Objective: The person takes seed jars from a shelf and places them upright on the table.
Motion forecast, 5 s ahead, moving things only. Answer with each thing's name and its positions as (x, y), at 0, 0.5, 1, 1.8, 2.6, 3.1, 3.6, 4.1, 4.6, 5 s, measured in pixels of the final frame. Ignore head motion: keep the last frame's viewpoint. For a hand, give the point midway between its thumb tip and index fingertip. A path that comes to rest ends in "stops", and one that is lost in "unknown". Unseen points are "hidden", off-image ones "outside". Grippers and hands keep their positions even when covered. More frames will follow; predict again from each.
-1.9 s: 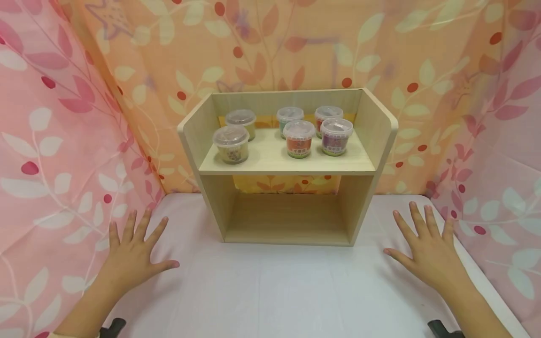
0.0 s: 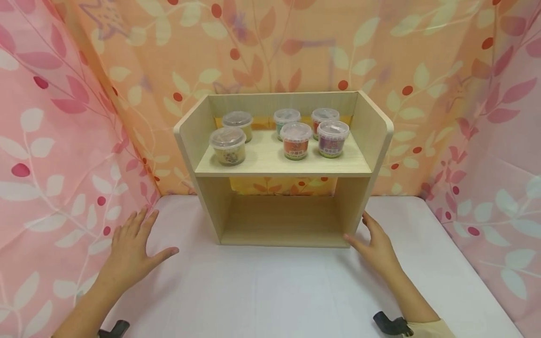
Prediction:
seed jar with beige label: (228, 146) (228, 146) (228, 146) (228, 146) (228, 146) (228, 145) (228, 145) (226, 149) (225, 179) (223, 207)
left hand: (163, 231) (161, 226) (169, 216) (203, 175) (230, 127) (230, 136) (227, 134) (224, 135) (223, 171) (222, 204)

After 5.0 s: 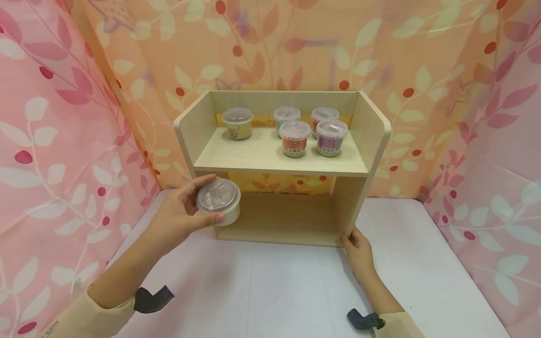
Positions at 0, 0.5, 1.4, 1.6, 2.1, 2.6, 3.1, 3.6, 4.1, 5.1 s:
seed jar with beige label: (220, 201) (222, 225) (232, 244) (233, 244) stops
left hand: (219, 198) (221, 225) (231, 242) (232, 243) (231, 243) (228, 233) (234, 215) (237, 153) (249, 86) (237, 98)

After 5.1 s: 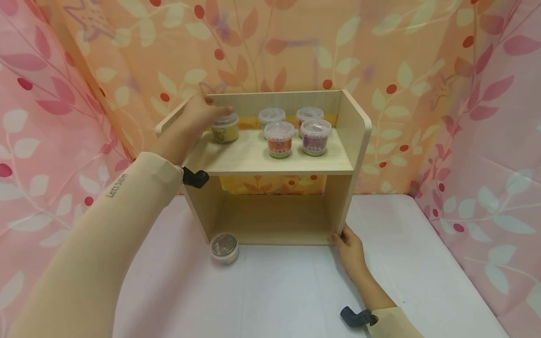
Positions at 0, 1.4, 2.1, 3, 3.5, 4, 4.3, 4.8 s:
seed jar with yellowish label: (224, 127) (227, 120) (215, 144) (201, 213) (204, 246) (206, 264) (207, 273) (211, 277)
left hand: (221, 101) (225, 106) (214, 131) (199, 208) (204, 244) (208, 262) (210, 269) (213, 274)

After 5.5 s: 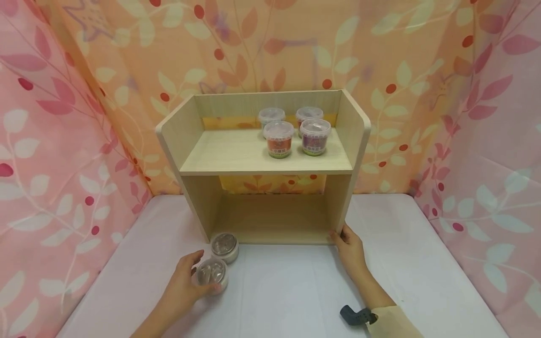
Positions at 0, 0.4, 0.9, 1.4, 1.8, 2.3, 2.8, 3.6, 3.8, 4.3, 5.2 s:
seed jar with orange label: (279, 139) (279, 139) (279, 139) (279, 139) (279, 139) (279, 139) (279, 139) (279, 139) (279, 139) (273, 138) (265, 178)
left hand: (209, 269) (209, 248) (219, 205) (234, 151) (249, 127) (259, 118) (268, 128) (278, 131) (277, 131) (271, 128) (261, 173)

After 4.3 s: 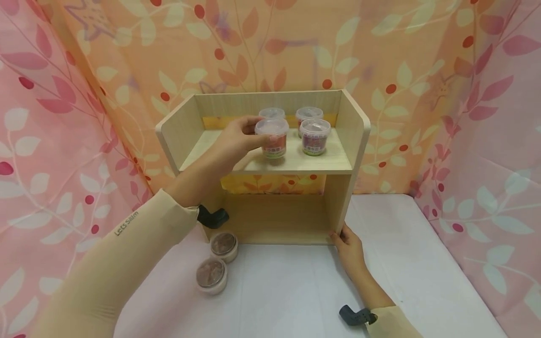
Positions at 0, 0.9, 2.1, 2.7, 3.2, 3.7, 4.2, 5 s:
seed jar with orange label: (272, 138) (265, 178) (263, 223) (266, 239) (267, 243) stops
left hand: (271, 128) (260, 173) (260, 222) (265, 238) (265, 243) (264, 245) (262, 233) (261, 181)

